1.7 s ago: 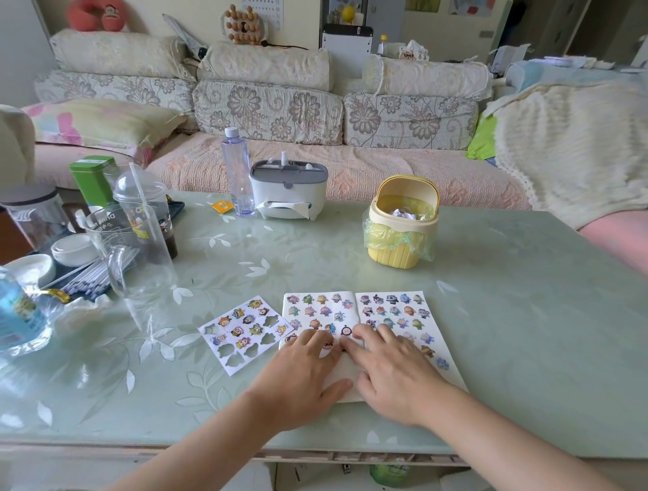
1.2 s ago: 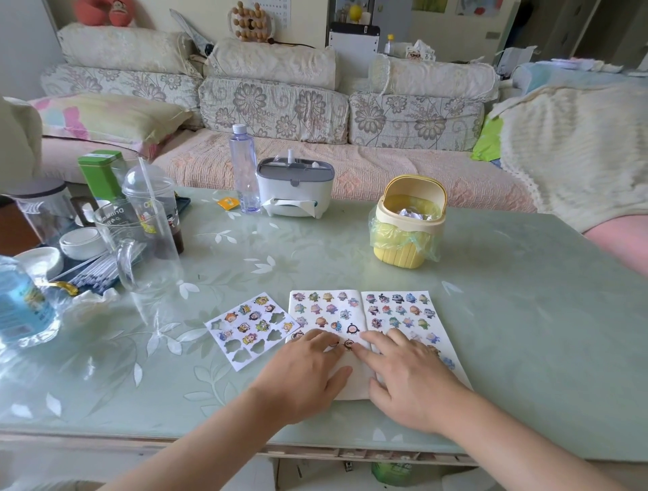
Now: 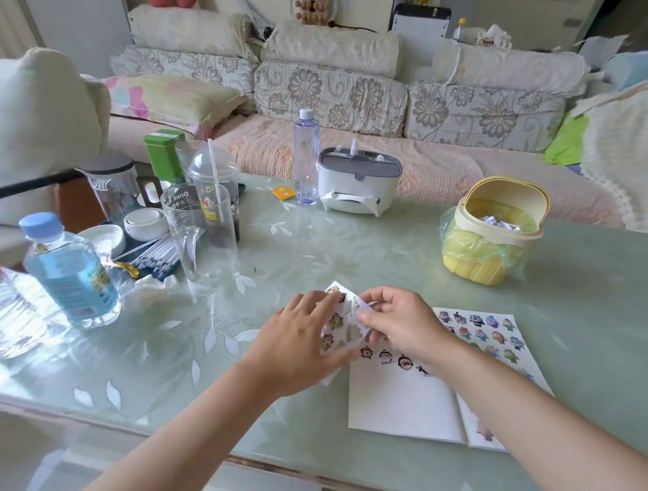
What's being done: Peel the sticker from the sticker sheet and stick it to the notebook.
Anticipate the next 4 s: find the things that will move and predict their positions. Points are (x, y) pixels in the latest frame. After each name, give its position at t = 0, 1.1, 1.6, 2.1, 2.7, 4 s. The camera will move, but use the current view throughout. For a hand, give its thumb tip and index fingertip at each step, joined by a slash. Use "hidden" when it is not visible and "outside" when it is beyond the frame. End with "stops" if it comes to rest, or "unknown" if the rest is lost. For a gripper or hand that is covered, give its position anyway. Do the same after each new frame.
cartoon sticker sheet: (341, 324) (407, 310) (402, 316) (404, 317) (421, 318) (390, 322)
left hand: (361, 345)/(343, 291) (392, 260)/(399, 273) (396, 268)/(404, 276) (396, 275)/(402, 275) (388, 265)/(397, 272) (373, 260)/(380, 275)
right hand: (357, 314)/(355, 307) (407, 265)/(402, 256) (402, 271)/(396, 272) (402, 266)/(398, 269) (405, 267)/(397, 261) (403, 275)/(401, 279)

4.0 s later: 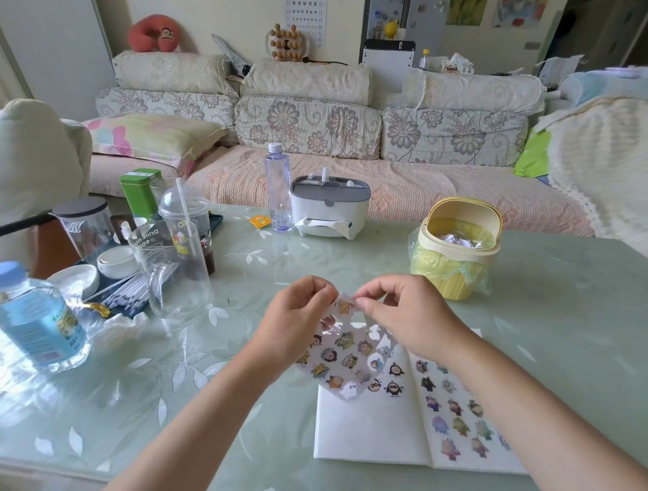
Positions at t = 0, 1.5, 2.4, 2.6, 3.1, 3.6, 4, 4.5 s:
cartoon sticker sheet: (344, 347) (262, 420) (317, 357) (323, 352) (327, 353) (318, 373) (332, 360) (336, 351)
left hand: (329, 287)/(336, 301) (271, 410)/(275, 359) (314, 320)/(316, 323) (327, 324)/(323, 322) (331, 320)/(332, 324) (325, 325)/(324, 333) (325, 316)/(323, 302) (343, 321)/(347, 325)
right hand: (358, 299)/(356, 303) (282, 389)/(287, 387) (328, 319)/(323, 317) (330, 313)/(324, 302) (338, 307)/(340, 312) (328, 308)/(344, 316) (351, 310)/(355, 321) (354, 308)/(357, 313)

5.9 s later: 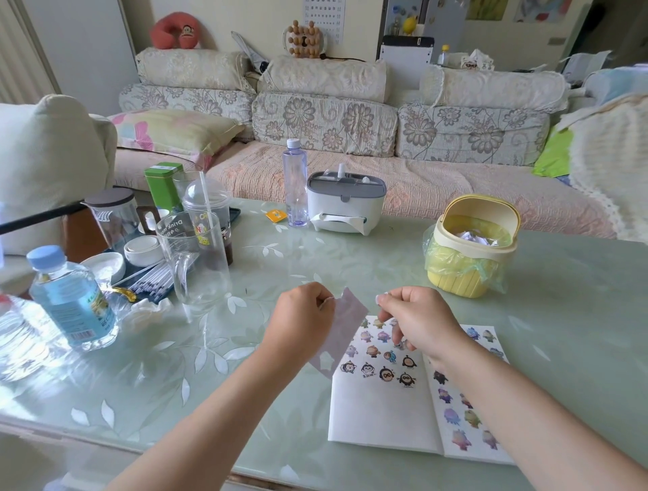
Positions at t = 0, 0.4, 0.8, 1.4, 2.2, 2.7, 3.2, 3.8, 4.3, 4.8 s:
cartoon sticker sheet: (338, 329) (311, 342) (276, 320) stops
small yellow cartoon sticker: (381, 299) (372, 301) (371, 301) (371, 297) (368, 304) (368, 304) (365, 306) (365, 298) (370, 307) (368, 308)
left hand: (324, 299)/(330, 307) (329, 287)/(325, 282) (361, 303)/(362, 296) (362, 296)/(366, 299) (362, 303)/(369, 306) (364, 304)/(368, 312) (363, 302)/(361, 311) (362, 296)/(364, 308) (367, 308)/(366, 320) (363, 307)/(364, 321)
right hand: (381, 297)/(379, 311) (374, 301)/(367, 297) (380, 296)/(366, 286) (378, 293)/(373, 300) (372, 296)/(370, 298) (372, 303)/(374, 306) (367, 300)/(366, 303) (370, 289)/(363, 298) (373, 303)/(371, 314) (374, 298)/(366, 308)

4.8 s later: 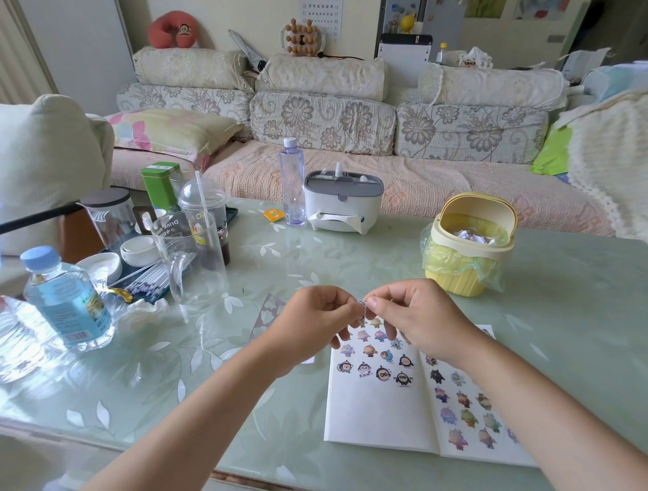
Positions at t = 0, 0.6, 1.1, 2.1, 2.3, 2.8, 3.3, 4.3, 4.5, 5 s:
small yellow cartoon sticker: (363, 308) (361, 306) (360, 301) (367, 292) (365, 296) (362, 302) (361, 296) (366, 314) (367, 307) (360, 295)
left hand: (359, 307)/(359, 321) (358, 305)/(357, 320) (358, 300)/(358, 312) (364, 298)/(366, 307) (362, 302)/(363, 312) (359, 306)/(359, 315) (358, 296)/(360, 309) (360, 311)/(357, 323) (362, 308)/(357, 315) (354, 294)/(350, 289)
right hand: (370, 298)/(361, 308) (366, 298)/(364, 308) (369, 291)/(358, 303) (372, 290)/(372, 299) (372, 298)/(373, 301) (363, 303)/(367, 306) (364, 294)/(361, 305) (372, 313)/(372, 329) (373, 310)/(372, 327) (363, 295)/(362, 304)

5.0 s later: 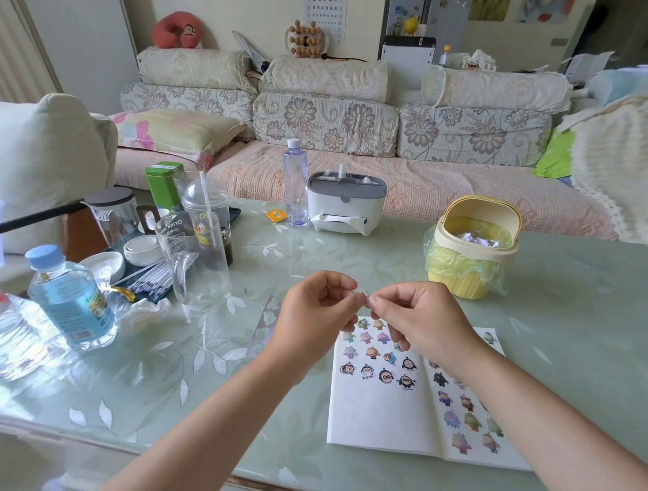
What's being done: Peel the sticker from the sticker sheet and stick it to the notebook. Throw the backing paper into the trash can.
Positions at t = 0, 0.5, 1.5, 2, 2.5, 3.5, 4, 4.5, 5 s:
small yellow cartoon sticker: (364, 297) (372, 302) (382, 301) (419, 296) (434, 284) (389, 279) (366, 310) (348, 324) (352, 367)
left hand: (358, 296)/(355, 291) (365, 303)/(360, 294) (376, 306)/(377, 314) (418, 297)/(418, 309) (429, 280)/(431, 293) (385, 280)/(383, 283) (364, 312)/(362, 317) (344, 328)/(347, 341) (329, 349)/(337, 330)
right hand: (367, 297)/(367, 306) (375, 303)/(373, 319) (387, 302)/(382, 311) (421, 294)/(419, 300) (450, 282)/(443, 285) (402, 276)/(399, 300) (370, 310)/(368, 326) (355, 325)/(358, 331) (352, 359)/(360, 372)

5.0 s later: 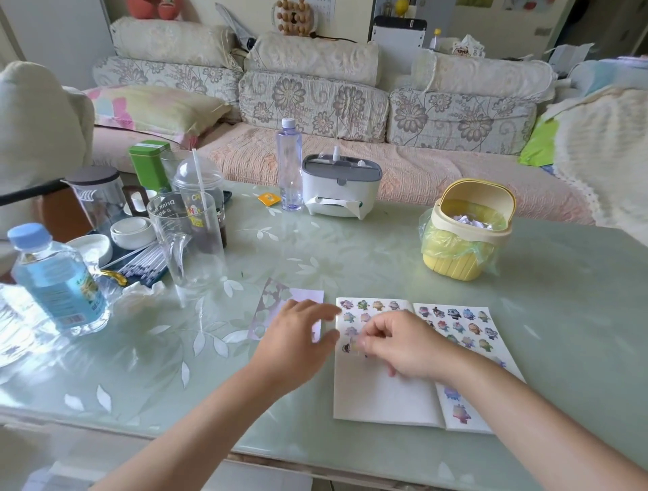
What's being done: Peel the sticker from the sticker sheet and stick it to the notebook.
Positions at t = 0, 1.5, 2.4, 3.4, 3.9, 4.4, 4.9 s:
cartoon sticker sheet: (286, 305) (286, 305) (286, 305) (286, 305) (286, 305) (290, 309) (348, 310)
small yellow cartoon sticker: (356, 345) hidden hidden (353, 367) stops
left hand: (333, 329)/(340, 311) (350, 403)/(359, 378) (343, 383)/(354, 357) (339, 386)/(347, 362) (291, 341)/(295, 318) (289, 336)/(285, 330) (322, 284)/(326, 275)
right hand: (356, 337)/(364, 350) (373, 391)/(349, 357) (373, 409)/(353, 375) (376, 399)/(361, 376) (330, 350)/(320, 323) (306, 318)/(314, 328) (363, 280)/(363, 275)

